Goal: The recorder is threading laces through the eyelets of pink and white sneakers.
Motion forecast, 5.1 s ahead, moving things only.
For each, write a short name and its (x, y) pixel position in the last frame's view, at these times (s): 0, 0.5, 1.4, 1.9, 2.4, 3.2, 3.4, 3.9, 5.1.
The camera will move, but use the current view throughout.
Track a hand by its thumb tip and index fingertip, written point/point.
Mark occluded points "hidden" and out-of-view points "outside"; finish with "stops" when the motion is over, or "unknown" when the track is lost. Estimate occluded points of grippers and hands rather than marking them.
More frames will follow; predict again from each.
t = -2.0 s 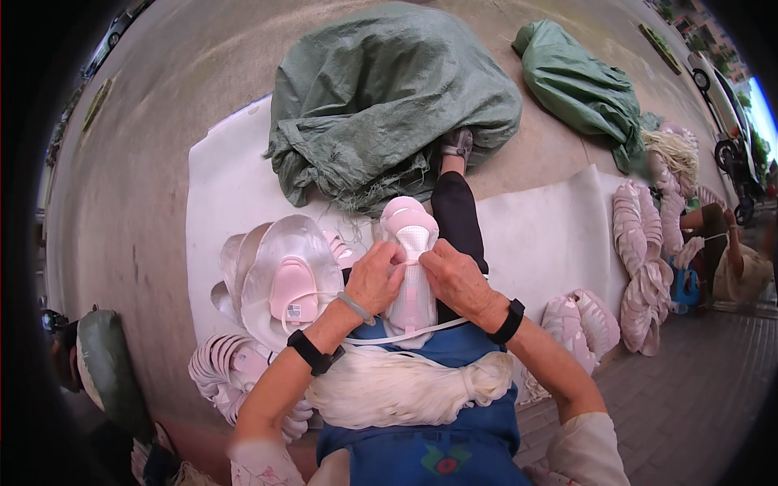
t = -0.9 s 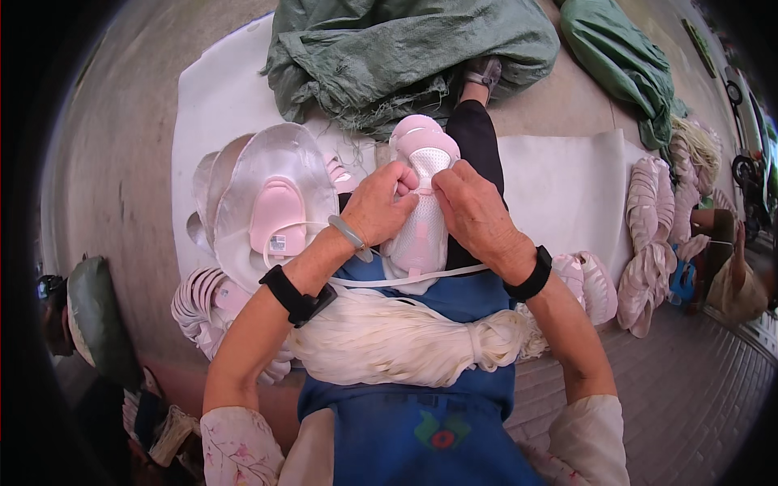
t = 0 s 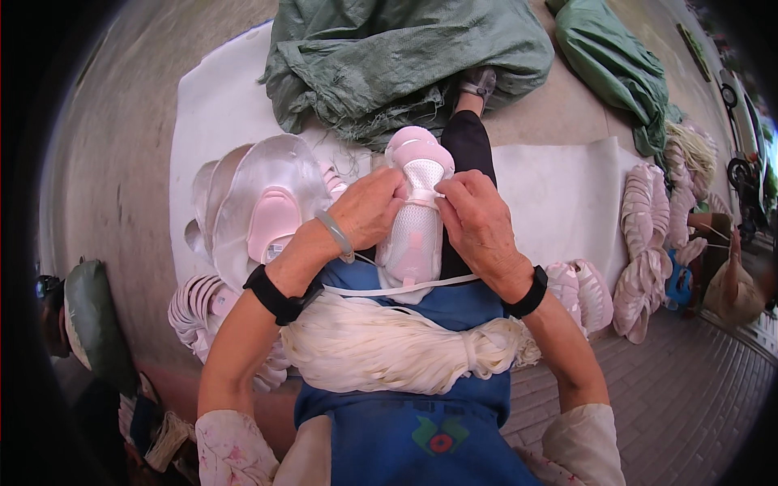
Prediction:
white shoelace: (419, 202) (397, 209) (423, 224) (388, 219) (211, 247) (436, 324) (438, 315) (450, 381) (420, 201)
left hand: (399, 199)/(397, 195) (378, 195)/(386, 182) (412, 239)/(414, 222) (136, 210)/(160, 214) unknown
right hand: (447, 202)/(442, 181) (408, 222)/(402, 218) (423, 236)/(413, 232) (421, 255)/(424, 240) (442, 323)/(444, 316) (462, 348)/(462, 325) (477, 327)/(454, 309) (727, 319)/(731, 306) (460, 210)/(459, 206)

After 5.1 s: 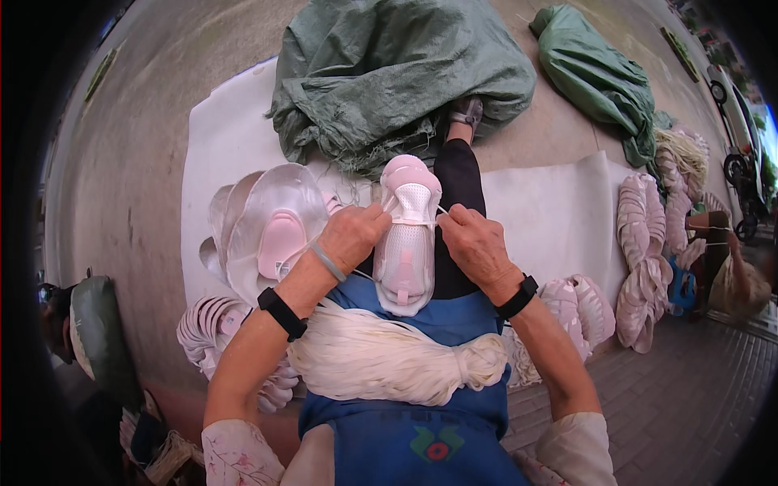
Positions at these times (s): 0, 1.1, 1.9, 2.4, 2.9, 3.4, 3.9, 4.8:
pink and white sneaker upper: (407, 233) (406, 233) (412, 229) (404, 232) (403, 223) (401, 222) (402, 224) (422, 228)
left hand: (378, 226)/(383, 220) (375, 222)/(375, 225) (389, 213)/(387, 215) (379, 212)/(377, 219) (380, 239)/(376, 222) (382, 240)/(383, 215) (383, 249)/(383, 214) (414, 239)/(405, 235)
right hand: (446, 229)/(446, 225) (444, 230)/(446, 231) (438, 224)/(442, 227) (412, 247)/(431, 235) (418, 248)/(425, 241) (420, 245)/(423, 240) (419, 248)/(420, 240) (435, 253)/(433, 238)

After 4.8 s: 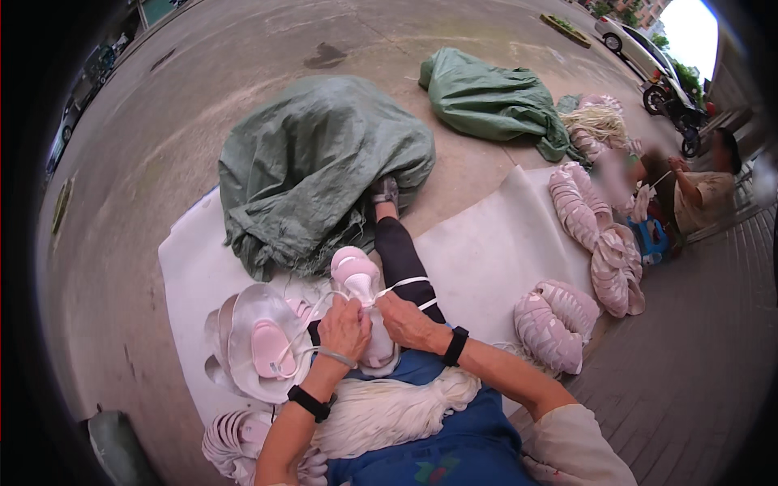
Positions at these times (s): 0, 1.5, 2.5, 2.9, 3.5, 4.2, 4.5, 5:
pink and white sneaker upper: (367, 306) (361, 299) (356, 312) (354, 313) (358, 309) (357, 317) (352, 312) (348, 317)
white shoelace: (368, 301) (369, 297) (356, 301) (350, 301) (350, 305) (347, 318) (355, 310) (347, 323)
left hand: (363, 316)/(355, 316) (377, 310)/(372, 304) (359, 314)/(356, 311) (356, 322)/(351, 305) (347, 320)/(345, 314) (338, 321)/(335, 317) (338, 322)/(334, 332) (382, 359)/(395, 379)
right hand: (387, 321)/(380, 311) (391, 314)/(382, 303) (368, 315)/(367, 313) (353, 328)/(357, 323) (355, 320)/(358, 316) (348, 329)/(356, 323) (369, 372)/(386, 376) (409, 359)/(415, 382)

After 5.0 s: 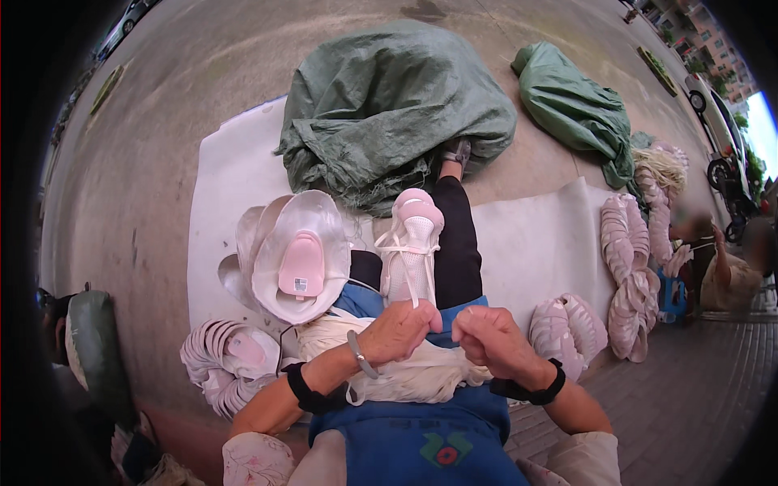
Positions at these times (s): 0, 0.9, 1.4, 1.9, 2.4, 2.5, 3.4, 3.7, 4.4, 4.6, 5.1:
white shoelace: (411, 258) (414, 285) (421, 289) (406, 310) (401, 272) (399, 269) (408, 271) (409, 262) (407, 256) stops
left hand: (432, 306)/(434, 331) (387, 244)/(388, 236) (391, 244)/(378, 249) (416, 288)/(415, 295) (408, 292)/(402, 300) (410, 294)/(402, 301) (399, 280)/(383, 266) (412, 273)/(386, 265) (417, 280)/(378, 257) (417, 276)/(371, 256) (396, 274)/(368, 266)
right hand: (463, 315)/(460, 340) (413, 342)/(412, 360) (432, 354)/(430, 377) (431, 370)/(442, 366) (432, 259)/(434, 258) (429, 258)/(431, 256) (433, 274)/(439, 268) (434, 268)/(441, 260) (423, 271)/(433, 265) (419, 264)/(429, 258) (415, 283)/(431, 274)

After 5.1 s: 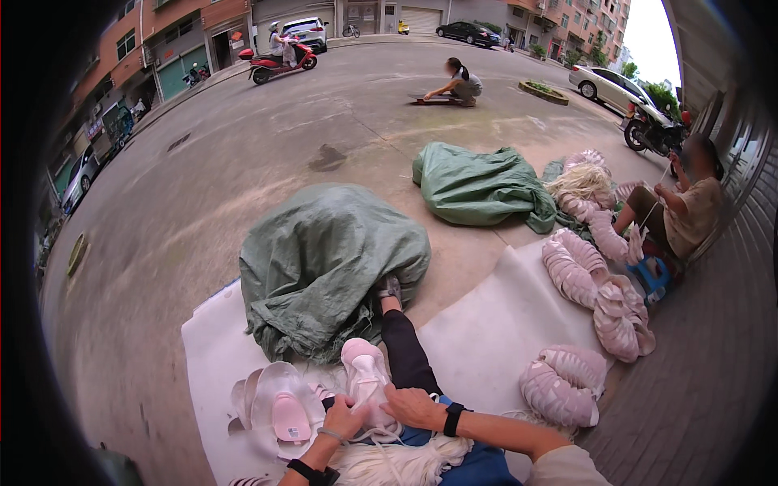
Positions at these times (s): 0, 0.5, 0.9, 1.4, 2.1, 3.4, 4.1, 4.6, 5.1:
white shoelace: (367, 391) (356, 411) (358, 416) (317, 407) (282, 387) (259, 396) (361, 372) (462, 318) (445, 315)
left hand: (367, 404)/(346, 406) (277, 387)/(286, 395) (281, 380)/(290, 387) (244, 368)/(253, 371) (218, 371)/(235, 378) (185, 384)/(213, 418) (293, 378)/(303, 383) (407, 378)/(413, 379) (341, 374)/(358, 381)
right hand: (384, 406)/(394, 396) (415, 369)/(411, 372) (422, 382)/(419, 387) (382, 402)/(373, 400) (371, 417)/(371, 415) (322, 405)/(327, 403) (375, 342)/(369, 351) (551, 211)/(515, 211) (585, 204)/(549, 201)

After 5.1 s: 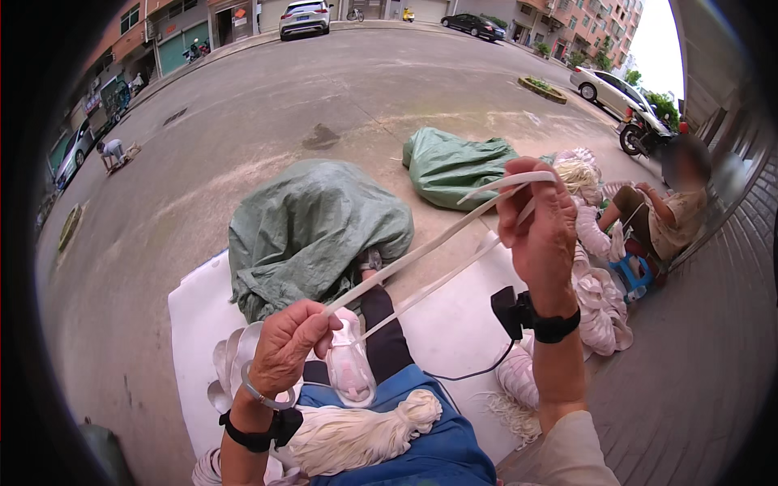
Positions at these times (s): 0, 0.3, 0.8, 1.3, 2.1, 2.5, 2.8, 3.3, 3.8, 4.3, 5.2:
white shoelace: (413, 258) (316, 334) (328, 346) (348, 342) (349, 336) (343, 341) (346, 342) (348, 342) (354, 341) (337, 346) (338, 356)
left hand: (315, 311)/(330, 322) (105, 354)/(109, 343) (250, 356)/(257, 351) (337, 344)/(334, 343) (344, 344)/(340, 340) (329, 347)/(326, 340) (330, 355)/(326, 354) (349, 377)/(346, 379) (320, 360)/(324, 365) (328, 351)/(342, 356) (338, 364)/(339, 363)
right hand: (552, 169)/(518, 165) (443, 274)/(437, 270) (364, 342)/(366, 343) (363, 344)/(368, 344) (358, 345)/(358, 342) (360, 344)/(362, 335) (362, 357)/(364, 342) (366, 353)/(368, 340) (418, 337)/(423, 334) (347, 382)/(350, 380) (346, 355)/(349, 365)

